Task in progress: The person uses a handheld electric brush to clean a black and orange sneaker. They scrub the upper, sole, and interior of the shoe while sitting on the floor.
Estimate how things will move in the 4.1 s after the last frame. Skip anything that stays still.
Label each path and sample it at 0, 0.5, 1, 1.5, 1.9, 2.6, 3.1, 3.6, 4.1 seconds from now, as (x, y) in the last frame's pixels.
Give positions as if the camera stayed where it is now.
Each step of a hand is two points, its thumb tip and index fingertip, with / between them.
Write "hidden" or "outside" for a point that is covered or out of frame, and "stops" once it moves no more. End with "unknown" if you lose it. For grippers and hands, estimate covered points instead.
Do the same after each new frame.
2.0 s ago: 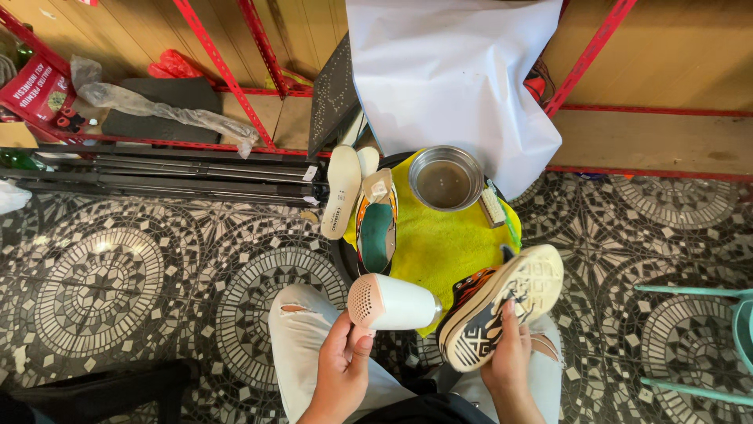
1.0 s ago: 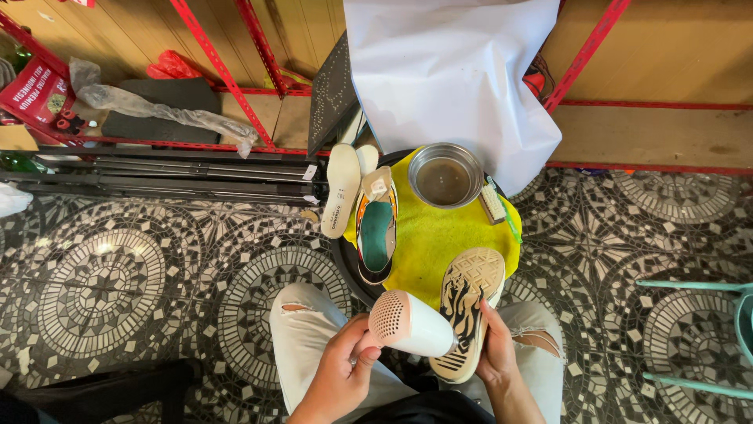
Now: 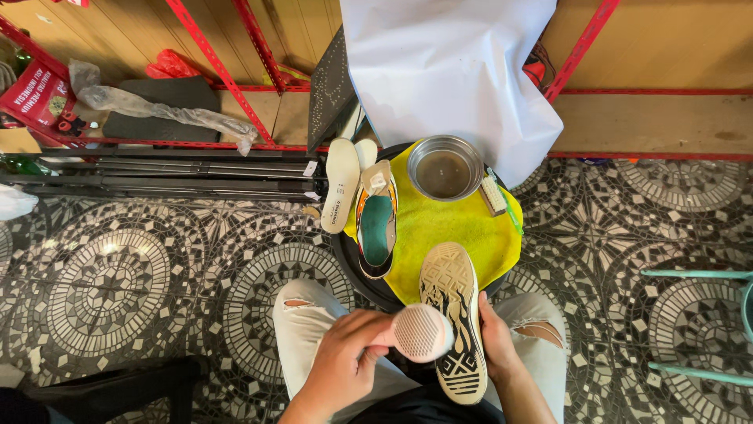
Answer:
white and pink handheld dryer: (421, 333) (424, 342) (426, 339) (427, 340) (435, 373) (410, 310) (413, 315) (405, 301) (394, 294)
black and orange flame sneaker: (454, 322) (451, 322) (451, 323) (450, 320) (450, 319) (448, 327) (447, 342) stops
left hand: (386, 338)/(397, 321) (393, 347)/(405, 325) (394, 346)/(405, 324) (392, 351)/(405, 332) (401, 367)/(416, 354) (379, 331)/(393, 312) (381, 334)/(397, 315) (372, 320)/(384, 305) (362, 315)/(377, 296)
right hand: (481, 294)/(446, 296) (478, 294)/(445, 299) (477, 294)/(444, 299) (477, 293)/(447, 298) (476, 294)/(446, 301) (470, 296)/(442, 304) (460, 304)/(429, 310) (462, 308)/(437, 314) (462, 312)/(437, 324)

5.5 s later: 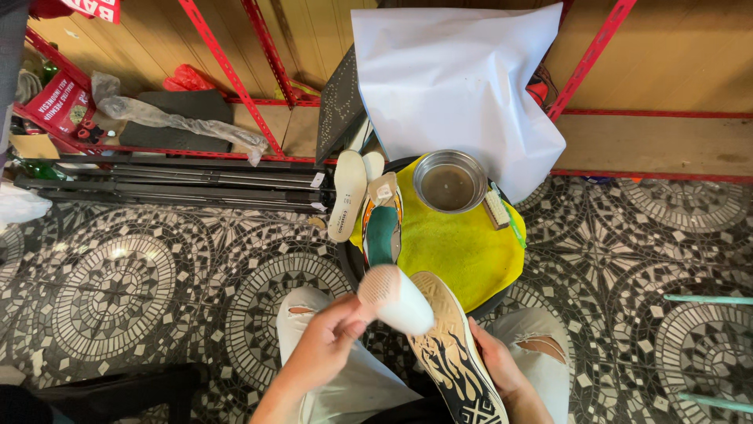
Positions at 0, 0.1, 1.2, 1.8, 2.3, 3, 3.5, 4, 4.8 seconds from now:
white and pink handheld dryer: (393, 299) (402, 309) (419, 324) (403, 299) (386, 299) (378, 313) (362, 300) (380, 282) (427, 310)
black and orange flame sneaker: (454, 355) (456, 354) (462, 341) (456, 340) (446, 298) (445, 292) (440, 297) (442, 304) (441, 307)
left hand: (363, 323)/(375, 304) (366, 328)/(381, 303) (381, 338)/(399, 321) (373, 323)/(385, 305) (362, 333)/(370, 316) (354, 346)/(361, 331) (358, 330)/(359, 329) (376, 309)/(368, 298) (412, 330)/(401, 314)
right hand: (470, 320)/(439, 325) (470, 318)/(439, 323) (475, 306)/(445, 310) (472, 305)/(441, 315) (449, 279)/(444, 284) (453, 277)/(447, 270) (450, 276)/(434, 275) (453, 281)/(435, 282) (479, 270)/(432, 281)

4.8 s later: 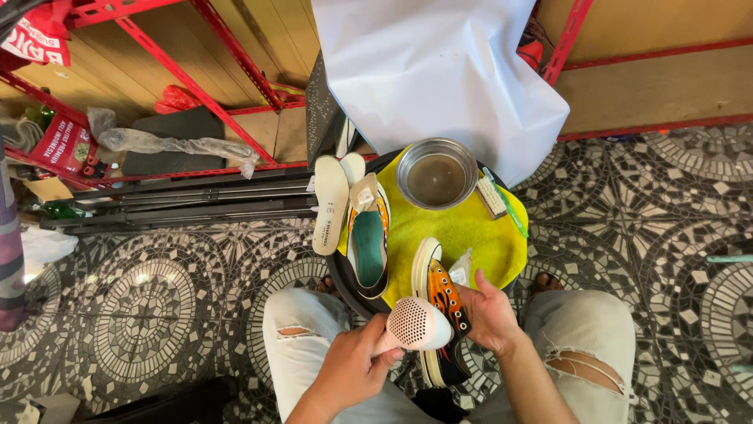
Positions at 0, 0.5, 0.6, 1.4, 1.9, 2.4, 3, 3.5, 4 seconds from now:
white and pink handheld dryer: (416, 325) (415, 324) (417, 327) (409, 312) (399, 293) (398, 293) (405, 309) (408, 313) (400, 312)
black and orange flame sneaker: (440, 313) (440, 315) (439, 314) (440, 316) (441, 317) (440, 333) (439, 331) (444, 326) (439, 325)
left hand: (402, 349)/(390, 331) (399, 346)/(389, 328) (400, 350)/(388, 333) (396, 337)/(387, 316) (389, 322)/(379, 302) (387, 321)/(376, 304) (392, 334)/(385, 315) (394, 341)/(386, 322) (386, 340)/(379, 320)
right hand: (477, 270)/(429, 284) (481, 270)/(427, 282) (481, 270)/(427, 282) (483, 272)/(427, 286) (484, 272)/(428, 284) (484, 273)/(419, 300) (481, 272)/(423, 293) (494, 298)/(446, 293) (431, 335)/(427, 310)

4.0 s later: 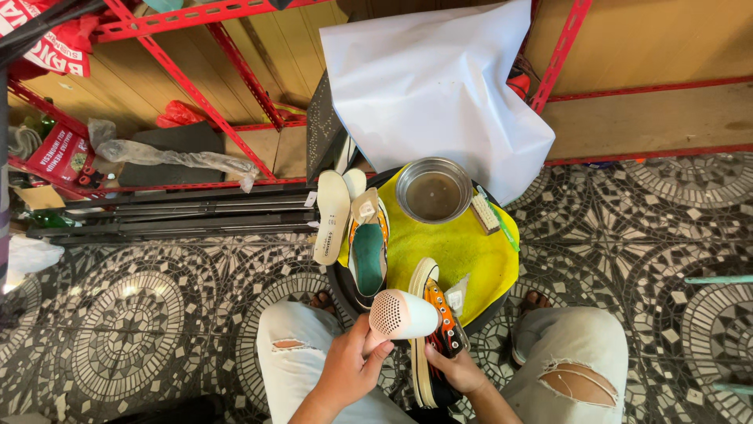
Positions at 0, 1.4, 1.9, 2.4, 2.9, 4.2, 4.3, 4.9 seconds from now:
white and pink handheld dryer: (402, 316) (404, 308) (403, 309) (393, 301) (387, 293) (384, 305) (397, 324) (410, 347)
left hand: (389, 342)/(381, 323) (391, 335)/(383, 319) (390, 335)/(382, 321) (383, 327)/(372, 311) (379, 321)/(367, 307) (376, 335)/(367, 315) (382, 348)/(375, 327) (392, 368)/(383, 346)
right hand: (429, 343)/(425, 319) (488, 300)/(436, 299) (486, 299)/(431, 301) (485, 299)/(433, 300) (483, 299)/(430, 304) (478, 302)/(421, 312) stops

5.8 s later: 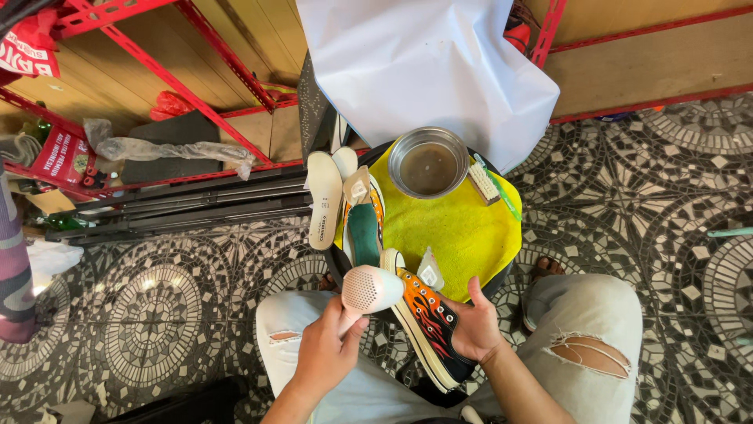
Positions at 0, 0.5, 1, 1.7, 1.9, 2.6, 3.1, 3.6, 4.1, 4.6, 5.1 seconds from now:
white and pink handheld dryer: (372, 290) (373, 289) (387, 303) (369, 287) (370, 288) (400, 325) (379, 294) (367, 271) (375, 282) (407, 335) (409, 344)
left hand: (364, 322)/(351, 307) (367, 320)/(357, 303) (374, 330)/(366, 309) (362, 318)/(352, 300) (362, 320)/(352, 301) (380, 344)/(373, 323) (367, 324)/(362, 301) (359, 306)/(349, 287) (362, 313)/(355, 294) (387, 349)/(384, 330) (389, 359)/(384, 335)

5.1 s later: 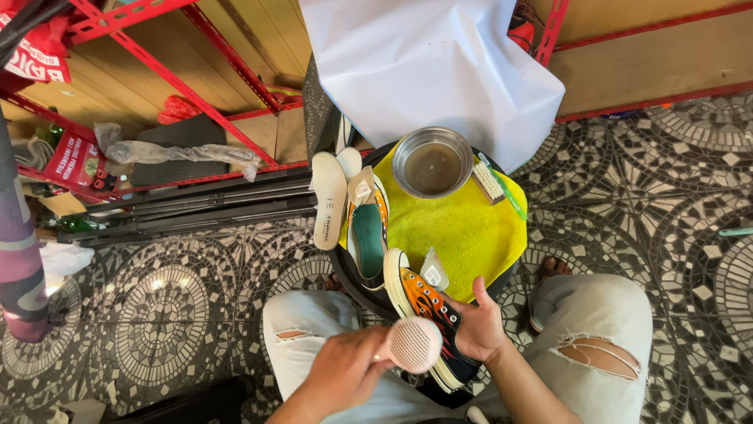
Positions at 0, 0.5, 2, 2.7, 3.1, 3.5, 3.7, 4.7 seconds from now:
white and pink handheld dryer: (413, 345) (395, 309) (378, 305) (402, 327) (391, 294) (392, 296) (395, 297) (407, 302)
black and orange flame sneaker: (427, 319) (431, 315) (434, 284) (442, 276) (435, 285) stops
left hand: (392, 359)/(388, 336) (379, 332)/(377, 315) (364, 332)/(361, 312) (382, 350)/(378, 328) (377, 325)/(371, 304) (377, 325)/(372, 305) (379, 326)/(374, 304) (388, 328)/(382, 308)
right hand: (479, 277)/(420, 289) (479, 273)/(429, 283) (442, 288)/(446, 305) (446, 301)/(438, 300) (443, 302)/(440, 301) (435, 308)/(433, 306) (432, 310)/(429, 305) (465, 290)/(429, 293)

